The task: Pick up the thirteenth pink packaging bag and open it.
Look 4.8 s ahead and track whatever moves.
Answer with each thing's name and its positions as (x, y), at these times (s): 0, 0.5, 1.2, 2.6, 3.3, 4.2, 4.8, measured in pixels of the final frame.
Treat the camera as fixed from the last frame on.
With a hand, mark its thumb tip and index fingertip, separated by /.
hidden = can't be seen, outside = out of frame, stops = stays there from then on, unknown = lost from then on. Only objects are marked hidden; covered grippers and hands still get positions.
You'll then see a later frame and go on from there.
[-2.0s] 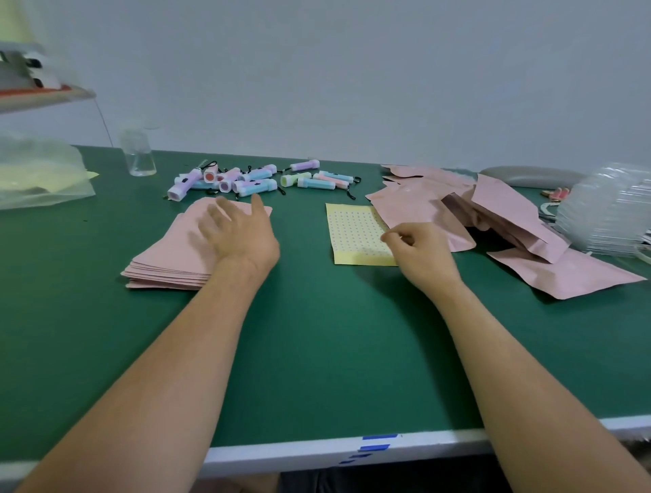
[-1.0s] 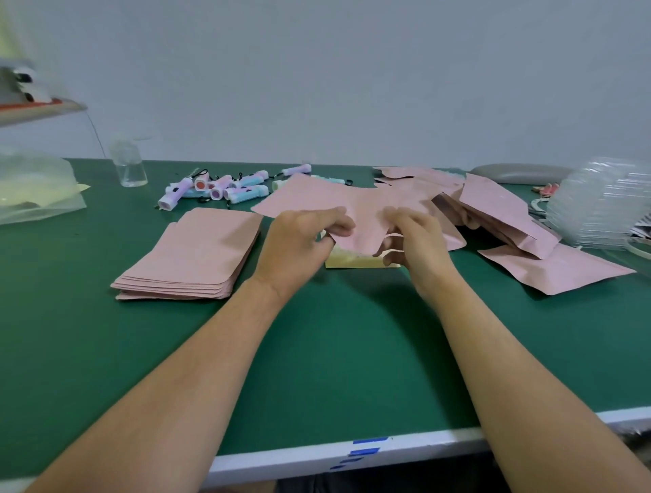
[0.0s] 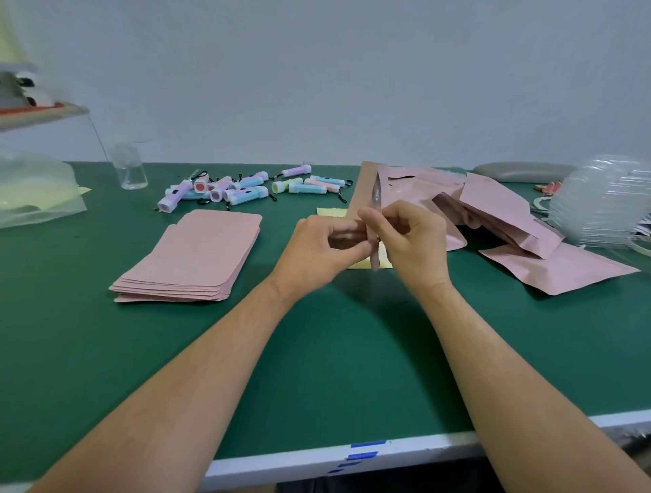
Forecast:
pink packaging bag: (369, 203) (383, 199) (393, 196) (363, 213) (346, 207) (348, 196) (350, 205)
left hand: (367, 245)/(377, 235) (362, 239)/(375, 228) (347, 227)/(349, 248) (337, 232)/(337, 214) (319, 223)/(332, 192) (311, 217)/(328, 188) (345, 221)/(353, 198)
right hand: (365, 208)/(371, 227) (362, 207)/(377, 228) (355, 212)/(366, 235) (350, 231)/(357, 257) (360, 230)/(363, 255) (376, 234)/(382, 249) (362, 212)/(376, 244)

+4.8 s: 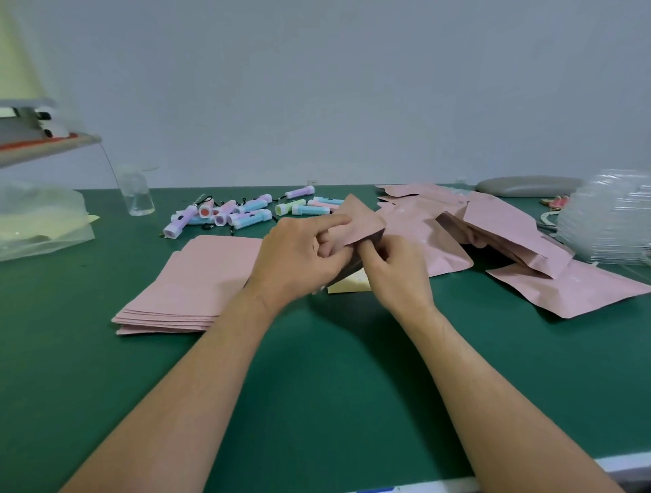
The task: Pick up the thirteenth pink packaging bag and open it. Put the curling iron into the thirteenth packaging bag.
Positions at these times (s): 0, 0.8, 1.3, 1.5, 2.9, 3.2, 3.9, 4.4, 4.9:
pink packaging bag: (351, 232) (336, 252) (328, 254) (307, 267) (321, 284) (317, 270) (307, 269) (323, 254) (322, 263)
small blue curling iron: (252, 219) (252, 219) (278, 170) (294, 168) (358, 255) (365, 253) (353, 260) (348, 279) (340, 264)
left hand: (346, 248)/(355, 223) (248, 229)/(238, 228) (266, 172)/(268, 190) (274, 167)/(277, 191) (339, 315)/(330, 238) (328, 306)/(328, 262) (304, 297)/(327, 274) (312, 260)/(330, 244) (317, 259)/(335, 250)
right hand: (364, 237)/(379, 270) (372, 242)/(378, 266) (356, 250)/(384, 209) (349, 266)/(345, 232) (377, 223)/(371, 231) (387, 217)/(383, 233) (371, 221)/(372, 241) (349, 240)/(356, 254) (343, 242)/(353, 247)

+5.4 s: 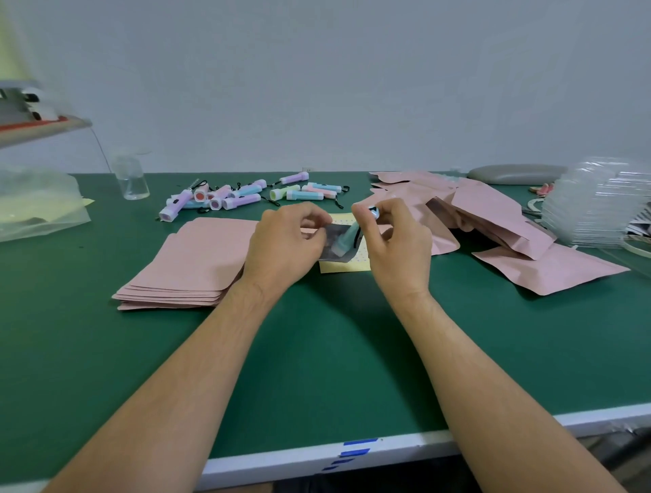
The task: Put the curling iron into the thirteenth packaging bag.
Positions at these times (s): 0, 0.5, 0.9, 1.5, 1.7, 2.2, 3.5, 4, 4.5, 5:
pink packaging bag: (334, 242) (340, 240) (338, 241) (343, 235) (344, 233) (337, 222) (334, 211) (330, 284) (328, 310) (303, 328)
small blue curling iron: (350, 235) (364, 218) (358, 226) hidden hidden hidden hidden hidden hidden hidden
left hand: (321, 229)/(330, 222) (333, 229)/(331, 219) (330, 224)/(328, 218) (332, 223)/(335, 211) (329, 223)/(335, 208) (325, 216)/(328, 207) (311, 175)/(311, 165) (320, 219)/(316, 242) (335, 250)/(326, 242) (330, 274)/(328, 253)
right hand: (360, 204)/(373, 215) (355, 207)/(379, 219) (347, 215)/(372, 231) (338, 231)/(362, 249) (323, 246)/(348, 256) (360, 244)/(344, 235) (393, 191)/(392, 187) (367, 222)/(376, 249) (343, 248)/(356, 262) (378, 225)/(375, 219)

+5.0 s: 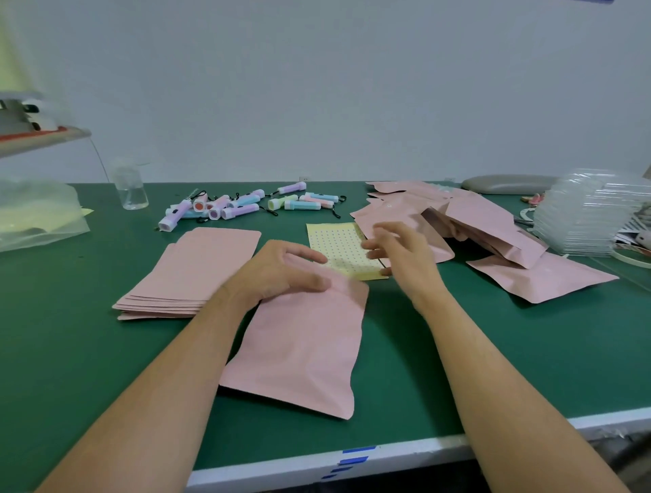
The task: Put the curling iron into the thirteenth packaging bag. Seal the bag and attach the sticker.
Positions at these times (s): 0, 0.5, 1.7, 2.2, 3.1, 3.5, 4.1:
pink packaging bag: (303, 337) (309, 351) (309, 351) (309, 351) (332, 301) (501, 216) (489, 222)
yellow sticker sheet: (343, 249) (338, 251) (314, 244) (313, 247) (292, 234) (331, 255) (327, 268)
small round sticker: hidden hidden (320, 292) (317, 319) (347, 281) hidden hidden
left hand: (329, 284)/(327, 262) (323, 256)/(313, 259) (321, 274)/(328, 277) (313, 275)/(332, 277) (302, 248)/(304, 261) (317, 252)/(320, 257) (262, 263)/(234, 233)
right hand: (375, 235)/(372, 229) (355, 267)/(357, 254) (322, 289)/(319, 293) (319, 316)/(319, 317) (372, 239)/(375, 245) (496, 228)/(493, 233) (411, 211)/(382, 264)

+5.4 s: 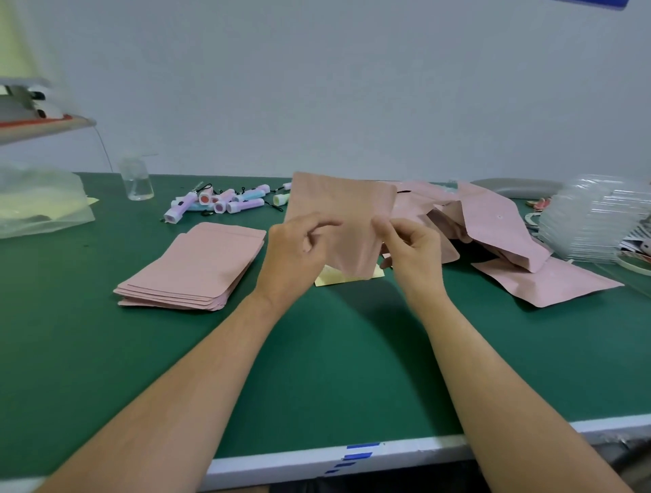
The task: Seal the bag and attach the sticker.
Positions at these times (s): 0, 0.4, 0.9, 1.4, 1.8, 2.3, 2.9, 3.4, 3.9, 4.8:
pink packaging bag: (341, 222) (382, 220) (384, 222) (389, 213) (402, 224) (384, 225) (379, 218) (349, 219) (345, 223) (350, 207)
left hand: (313, 241)/(340, 223) (365, 253)/(365, 221) (348, 247)/(358, 262) (326, 226)/(332, 238) (350, 239)/(363, 233) (312, 225)/(327, 226) (345, 252)/(352, 219) (340, 243)/(340, 228) (329, 241)/(335, 252) (337, 239)/(346, 242)
right hand: (378, 219)/(372, 235) (367, 216)/(377, 245) (351, 227)/(369, 250) (360, 234)/(367, 256) (362, 227)/(367, 250) (351, 247)/(362, 263) (358, 242)/(360, 257) (364, 239)/(371, 261) (367, 240)/(379, 259) (366, 238)/(366, 259)

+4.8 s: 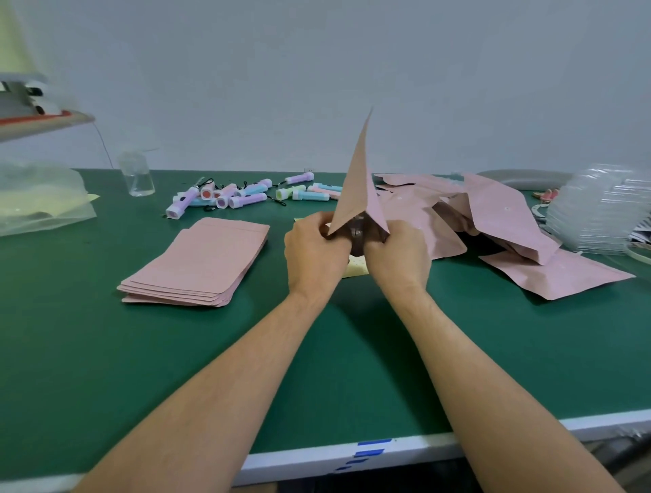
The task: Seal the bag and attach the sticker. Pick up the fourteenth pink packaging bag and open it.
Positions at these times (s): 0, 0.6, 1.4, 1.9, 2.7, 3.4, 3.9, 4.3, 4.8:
pink packaging bag: (358, 198) (267, 189) (269, 195) (266, 191) (294, 192) (298, 192) (337, 192) (326, 200) (333, 211)
small blue curling iron: (311, 195) (311, 195) (311, 195) (317, 171) (413, 200) (371, 199) (360, 202) (355, 195) (364, 194)
left hand: (343, 232)/(352, 235) (268, 223)/(281, 225) (273, 220)/(281, 216) (273, 218)/(282, 216) (293, 232)/(294, 241) (287, 223)/(292, 212) (329, 223)/(318, 183) (318, 213)/(291, 177) (335, 219)/(303, 179)
right hand: (372, 231)/(372, 252) (349, 177)/(345, 206) (308, 200)/(311, 192) (312, 168)/(315, 176) (401, 198)/(394, 206) (339, 208)/(359, 215) (345, 219)/(356, 212) (345, 214)/(350, 209) (359, 220)/(363, 215)

